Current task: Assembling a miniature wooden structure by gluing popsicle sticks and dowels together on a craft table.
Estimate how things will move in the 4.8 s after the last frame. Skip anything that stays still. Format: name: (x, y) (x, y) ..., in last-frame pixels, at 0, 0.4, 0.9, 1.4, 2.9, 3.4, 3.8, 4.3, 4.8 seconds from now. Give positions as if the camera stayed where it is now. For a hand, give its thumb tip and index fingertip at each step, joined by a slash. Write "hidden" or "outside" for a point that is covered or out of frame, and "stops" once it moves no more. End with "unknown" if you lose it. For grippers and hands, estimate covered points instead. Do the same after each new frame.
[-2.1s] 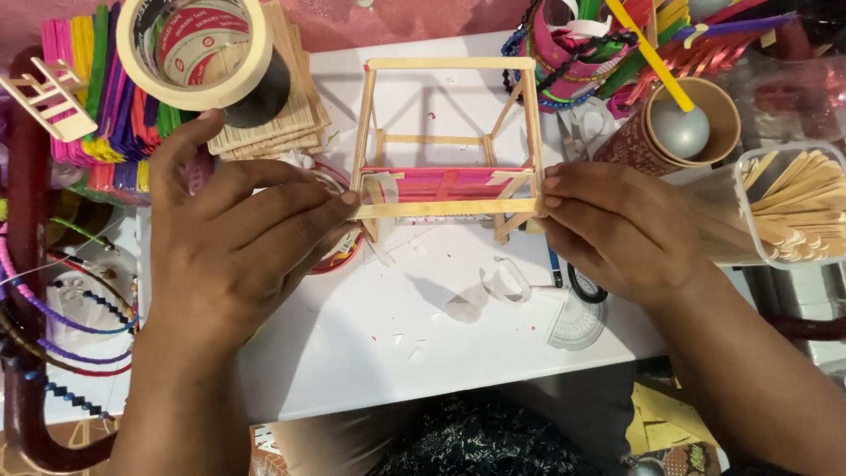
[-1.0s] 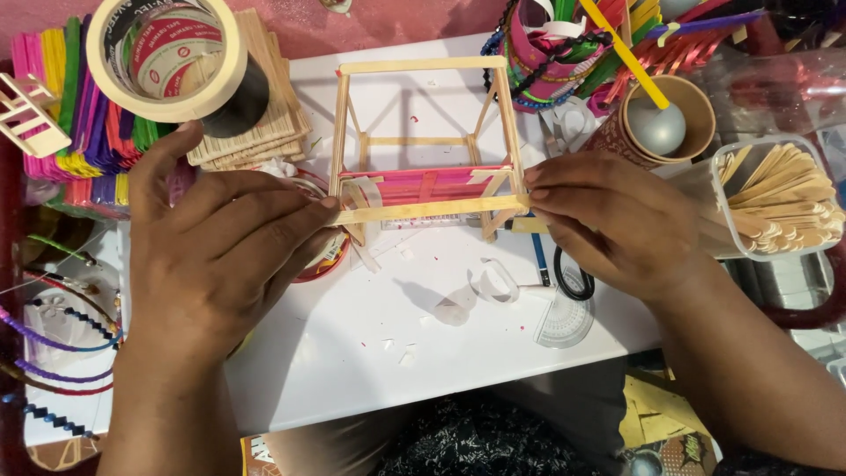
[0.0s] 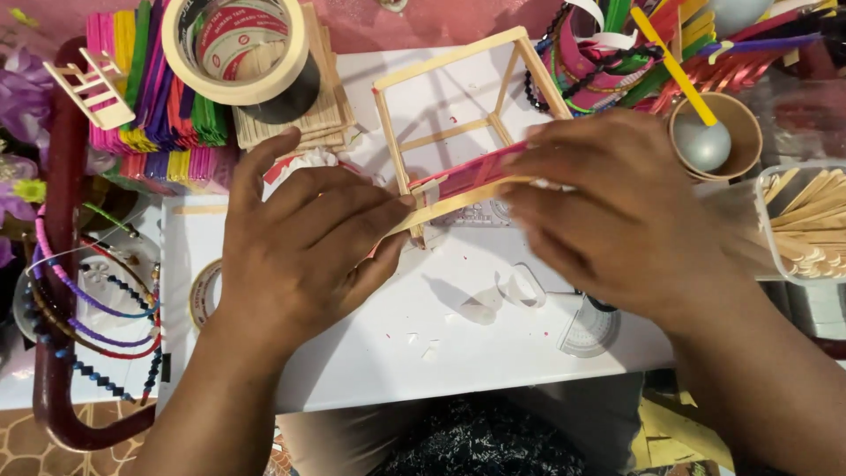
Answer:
popsicle-stick frame with pink and red panel: (469, 139) (468, 132) (488, 138) (453, 114) (464, 91) (466, 90) (464, 89) (467, 80) (463, 98)
long plain wooden strip: (443, 206) (432, 212) (464, 201) (490, 185) (530, 162) (532, 158) (528, 153) stops
left hand: (411, 217)/(401, 214) (414, 219)/(416, 199) (342, 182)/(412, 136) (452, 198)/(424, 172) (499, 178)/(517, 146) (510, 161)/(500, 163) (502, 153)/(506, 159) (484, 184)/(510, 121) (371, 156)/(377, 134)
right hand: (512, 206)/(510, 202) (462, 194)/(449, 203) (488, 265)/(476, 245) (482, 262)/(470, 211) (506, 198)/(552, 150) (516, 194)/(535, 154) (528, 190)/(535, 163) (523, 187)/(524, 172) (523, 186)/(526, 174)

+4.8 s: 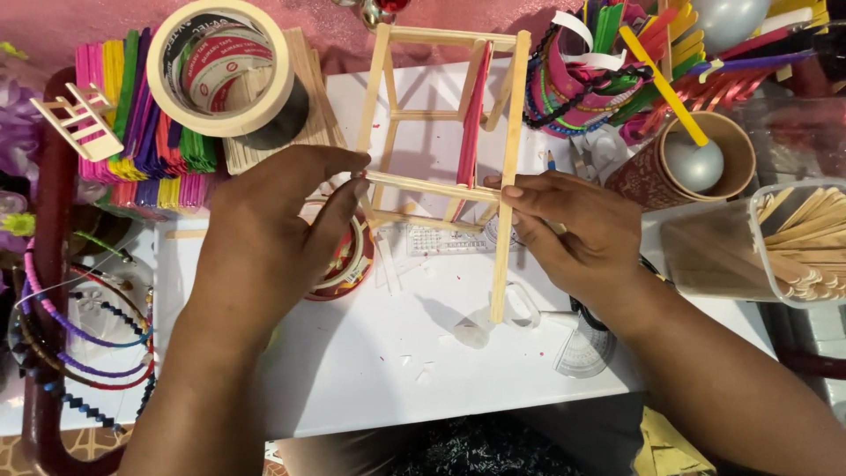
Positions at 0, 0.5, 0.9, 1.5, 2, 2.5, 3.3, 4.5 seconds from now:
popsicle-stick frame with pink and red panel: (444, 126) (447, 126) (453, 124) (525, 156) (534, 158) (466, 164) (458, 148) (463, 163)
long plain wooden strip: (510, 178) (515, 178) (522, 175) (685, 169) (707, 134) (658, 156) hidden (549, 154)
small white glue bottle: (472, 331) (472, 331) (472, 331) (472, 331) (472, 331) (472, 331) (472, 331) (437, 331)
left hand: (353, 185)/(359, 163) (351, 192)/(361, 173) (362, 194)/(356, 135) (375, 190)/(368, 124) (376, 197)/(369, 152) (314, 185)/(296, 127) (352, 199)/(360, 169) (447, 354)/(435, 334)
right hand: (510, 208)/(512, 197) (515, 208)/(516, 198) (528, 210)/(530, 199) (664, 175)/(693, 168) (688, 145)/(712, 132) (610, 159)/(617, 148) (556, 173)/(550, 187) (619, 266)/(604, 245)

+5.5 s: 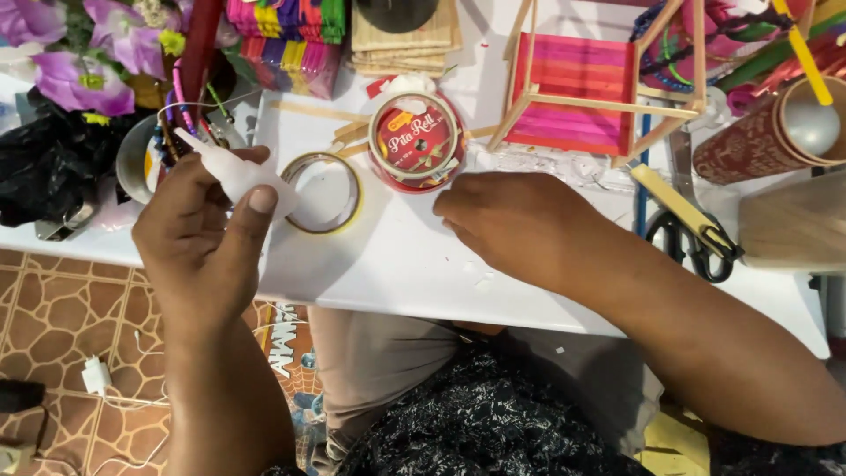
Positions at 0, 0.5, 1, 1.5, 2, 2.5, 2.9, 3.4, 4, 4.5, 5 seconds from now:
small white glue bottle: (241, 176) (344, 230) (369, 229) (474, 240) (560, 250) (572, 236) (601, 190) (690, 103) (688, 198) (687, 272) (617, 212)
small white glue cap: (624, 260) (624, 260) (624, 260) (634, 247) (651, 223) (623, 221) (687, 153) (776, 34) outside (757, 241) (643, 220)
left hand: (264, 188)/(251, 157) (356, 249)/(339, 241) (382, 249)/(378, 235) (480, 263)/(461, 253) (569, 275)/(571, 245) (581, 261)/(576, 233) (612, 222)/(598, 191) (696, 151)/(661, 134) (732, 337)/(724, 343) (663, 277)/(693, 259) (615, 233)/(625, 198)
right hand: (459, 226)/(455, 219) (558, 379)/(516, 361) (547, 380)/(529, 356) (625, 266)/(631, 249) (676, 233)/(670, 208) (638, 227)/(609, 223) (670, 173)/(631, 163) (838, 108)/outside outside (797, 238)/(743, 248) (665, 249)/(642, 219)

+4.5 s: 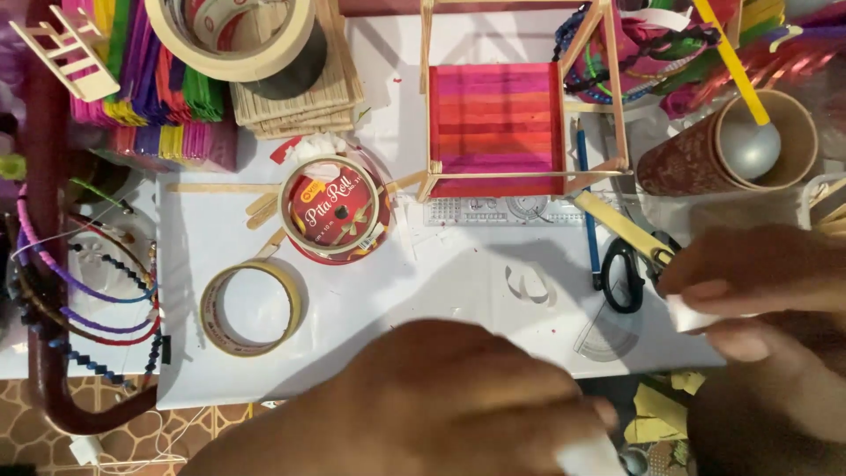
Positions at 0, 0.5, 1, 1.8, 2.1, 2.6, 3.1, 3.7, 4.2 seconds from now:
popsicle-stick frame with pink and red panel: (500, 112) (500, 112) (500, 112) (500, 112) (500, 112) (500, 112) (500, 112) (502, 173) (495, 164)
small white glue bottle: (588, 457) (533, 319) (567, 250) hidden hidden hidden hidden hidden hidden
small white glue cap: (690, 315) (564, 322) (659, 203) hidden hidden hidden hidden hidden hidden
left hand: (563, 468)/(602, 415) (535, 341)/(541, 299) (590, 294)/(603, 195) unknown
right hand: (729, 315)/(679, 316) (590, 350)/(562, 322) (780, 395)/(790, 172) (556, 278)/(534, 242) (575, 275)/(563, 230) (650, 203)/(635, 183) (591, 165)/(584, 106) (604, 163)/(595, 109) (579, 149)/(565, 103)

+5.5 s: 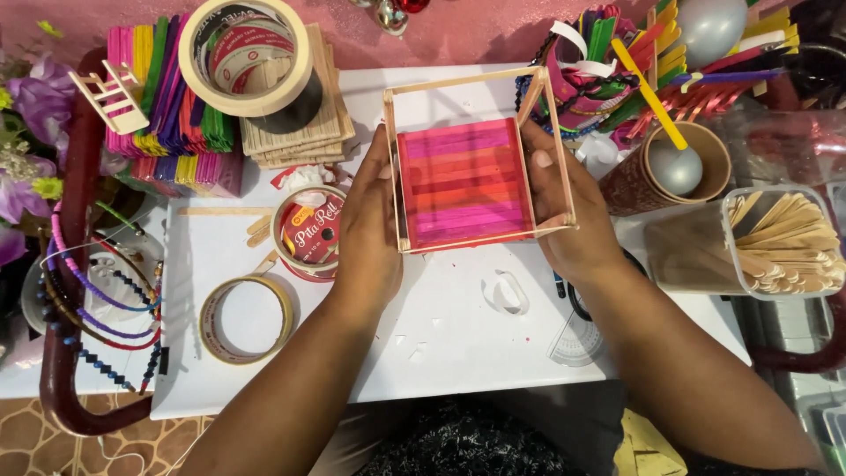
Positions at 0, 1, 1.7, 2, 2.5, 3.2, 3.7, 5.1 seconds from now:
popsicle-stick frame with pink and red panel: (469, 175) (508, 208) (500, 166) (495, 156) (479, 138) (506, 164) (528, 165) (487, 207)
left hand: (383, 179)/(377, 130) (382, 163)/(414, 141) (356, 160)/(418, 177) (361, 151)/(409, 185) (335, 152)/(373, 200) (432, 219)/(424, 191) (422, 232)/(431, 211) (397, 189)/(397, 161)
right hand: (533, 155)/(515, 118) (559, 146)/(544, 140) (550, 190)/(539, 151) (551, 185)/(541, 152) (644, 179)/(632, 178) (549, 221)/(556, 189) (592, 201)/(583, 168) (584, 177)/(580, 138)

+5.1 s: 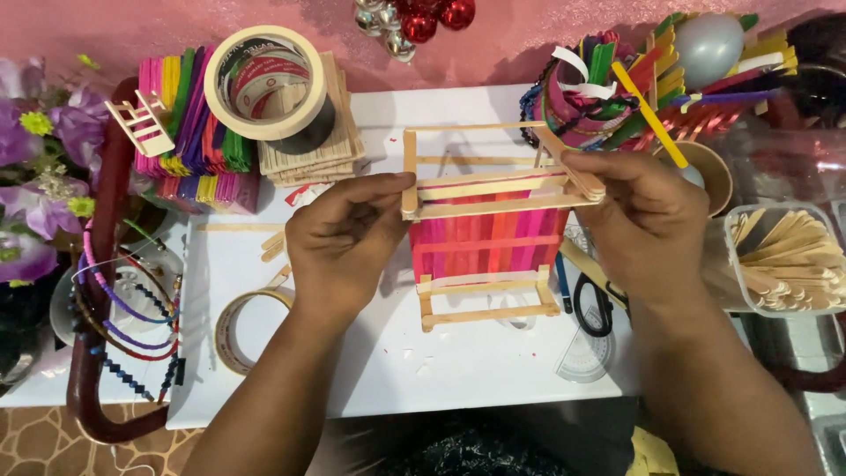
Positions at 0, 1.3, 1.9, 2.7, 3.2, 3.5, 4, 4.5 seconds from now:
popsicle-stick frame with pink and red panel: (489, 225) (483, 224) (485, 238) (526, 186) (509, 167) (481, 157) (494, 187) (512, 175)
left hand: (403, 208)/(403, 182) (419, 211)/(401, 172) (410, 219)/(412, 202) (431, 295)/(451, 271) (421, 259)/(422, 236) (396, 243)/(429, 244) (375, 242)/(433, 235) (402, 245)/(382, 210)
right hand: (583, 196)/(578, 159) (590, 198)/(579, 179) (592, 206)/(580, 192) (673, 152)/(691, 131) (646, 161)/(662, 137) (651, 183)/(622, 146) (576, 230)/(573, 185) (588, 210)/(572, 204)

